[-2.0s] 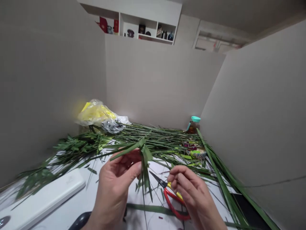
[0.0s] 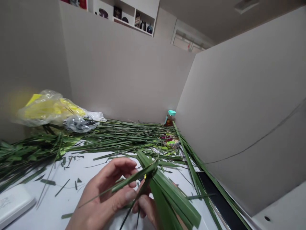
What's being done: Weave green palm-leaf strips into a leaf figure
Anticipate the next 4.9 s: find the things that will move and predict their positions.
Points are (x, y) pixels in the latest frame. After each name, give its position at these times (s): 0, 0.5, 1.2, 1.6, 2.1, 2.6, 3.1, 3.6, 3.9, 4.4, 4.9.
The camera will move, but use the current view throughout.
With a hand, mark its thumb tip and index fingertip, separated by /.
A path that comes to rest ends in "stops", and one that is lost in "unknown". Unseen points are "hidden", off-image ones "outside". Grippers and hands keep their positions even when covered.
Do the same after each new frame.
woven palm-leaf figure: (152, 172) (154, 168) (157, 161) (138, 208) hidden (123, 214) (143, 193) (149, 183) (152, 187) (150, 187) (139, 176)
left hand: (139, 177)/(134, 164) (132, 175)/(130, 160) (94, 150)/(104, 147) unknown

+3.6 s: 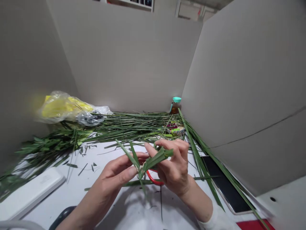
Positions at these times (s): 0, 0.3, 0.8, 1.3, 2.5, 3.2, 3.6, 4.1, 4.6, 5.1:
woven palm-leaf figure: (144, 167) (148, 171) (147, 170) (137, 161) (140, 171) (139, 164) (139, 167) (141, 171) (136, 174) (126, 171)
red and yellow scissors: (152, 177) (152, 177) (152, 177) (152, 177) (152, 177) (152, 177) (152, 177) (152, 177) (152, 177) (149, 166)
left hand: (139, 164)/(144, 156) (141, 167)/(143, 164) (136, 159)/(138, 159) (133, 162)/(136, 162) (131, 170)/(142, 172) (139, 166)/(138, 154) (139, 168)/(138, 154) (142, 176)/(145, 160) (137, 176)/(140, 166) (123, 173)/(128, 162)
right hand: (155, 154)/(146, 147) (153, 159)/(145, 148) (151, 159)/(141, 147) (151, 157)/(147, 153) (142, 166)/(143, 171) (149, 166)/(142, 165) (145, 163)/(144, 169) (143, 166)/(144, 162) (154, 152)/(153, 151) (159, 167)/(154, 170)

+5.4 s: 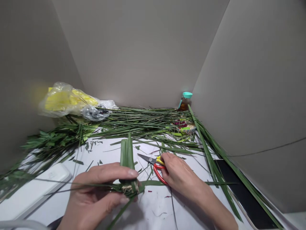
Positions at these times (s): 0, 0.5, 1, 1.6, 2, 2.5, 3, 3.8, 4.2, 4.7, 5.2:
woven palm-leaf figure: (129, 185) (123, 188) (123, 186) (128, 187) (128, 189) (129, 188) (128, 186) (129, 171) (130, 172) (131, 180) (132, 185)
red and yellow scissors: (157, 164) (174, 160) (178, 199) (174, 204) (173, 206) (174, 203) (173, 196) (176, 185) (178, 182) (178, 193) (180, 191)
left hand: (130, 185)/(131, 175) (123, 195)/(121, 178) (123, 189)/(125, 175) (128, 190)/(131, 179) (134, 191)/(134, 181) (132, 188)/(136, 179) (132, 186)/(133, 173) (129, 169)/(132, 163) (131, 171)/(133, 164) (133, 179)/(135, 174) (134, 183)/(135, 179)
right hand: (168, 166)/(164, 170) (174, 174)/(164, 152) (178, 213)/(170, 193) (172, 223)/(162, 200) (170, 221)/(158, 200) (173, 219)/(161, 198) (183, 200)/(162, 189) (182, 189)/(170, 172) (184, 183)/(171, 170) (186, 193)/(167, 181) (189, 189)/(171, 179)

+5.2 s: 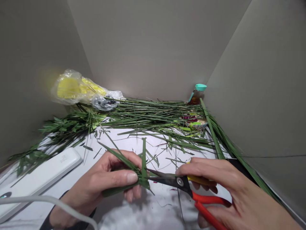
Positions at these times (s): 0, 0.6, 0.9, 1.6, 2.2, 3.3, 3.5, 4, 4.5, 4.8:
woven palm-leaf figure: (140, 176) (140, 176) (141, 178) (143, 179) (143, 181) (140, 162) (140, 163) (135, 162) (132, 154) (133, 159)
red and yellow scissors: (190, 188) (189, 193) (186, 194) (189, 192) (188, 191) (166, 157) (166, 157) (171, 150) (177, 160) (180, 169)
left hand: (142, 175)/(142, 171) (141, 174)/(142, 172) (142, 174)/(145, 171) (146, 176)/(147, 176) (145, 177)/(147, 176) (138, 158)/(147, 146) (141, 160)/(148, 152) (141, 161)/(143, 155) (139, 153)/(135, 148) (142, 158)/(137, 154)
right hand: (200, 187)/(180, 175) (202, 197)/(179, 178) (197, 200)/(178, 181) (197, 196)/(174, 187) (194, 194)/(175, 187) (175, 160)/(168, 160) (175, 162)/(168, 158) (174, 158)/(169, 144) (179, 180)/(172, 148) (184, 177)/(174, 154)

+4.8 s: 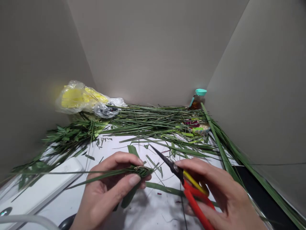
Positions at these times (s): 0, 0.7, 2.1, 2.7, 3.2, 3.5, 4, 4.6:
woven palm-leaf figure: (137, 171) (139, 177) (140, 178) (142, 176) (141, 172) (146, 171) (155, 172) (177, 156)
red and yellow scissors: (185, 180) (192, 197) (193, 197) (192, 187) (173, 166) (174, 166) (182, 175) (182, 175)
left hand: (146, 170)/(140, 165) (140, 173)/(139, 168) (145, 177)/(145, 166) (145, 176)/(145, 172) (139, 163)/(146, 151) (149, 162)/(155, 152) (146, 155)/(160, 159) (148, 159)/(147, 156)
right hand: (190, 189)/(179, 164) (193, 204)/(177, 182) (198, 205)/(183, 185) (201, 186)/(181, 176) (180, 169)/(174, 169) (178, 166)/(172, 161) (166, 189)/(156, 165) (190, 157)/(179, 152)

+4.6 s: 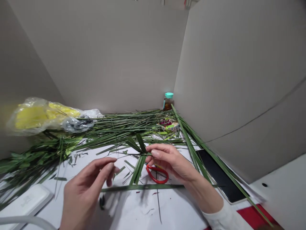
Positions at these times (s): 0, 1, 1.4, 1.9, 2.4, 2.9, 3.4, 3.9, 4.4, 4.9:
woven palm-leaf figure: (142, 154) (153, 161) (153, 139) (154, 142) (159, 139) (153, 145) (167, 137) (153, 152) (138, 161) (138, 160)
left hand: (117, 162)/(117, 160) (154, 159)/(152, 150) (150, 138)/(148, 134) (152, 139)/(151, 135) (160, 141)/(156, 133) (148, 144)/(149, 144) (166, 135)/(164, 147) (153, 145)/(151, 147) (137, 154)/(126, 165) (140, 153)/(129, 162)
right hand: (150, 152)/(146, 150) (161, 157)/(152, 156) (155, 155)/(153, 146) (158, 147)/(154, 154) (166, 145)/(163, 163) (159, 152)/(164, 173) (171, 144)/(171, 162) (158, 157)/(161, 178) (144, 164)/(153, 180) (144, 165)/(149, 180)

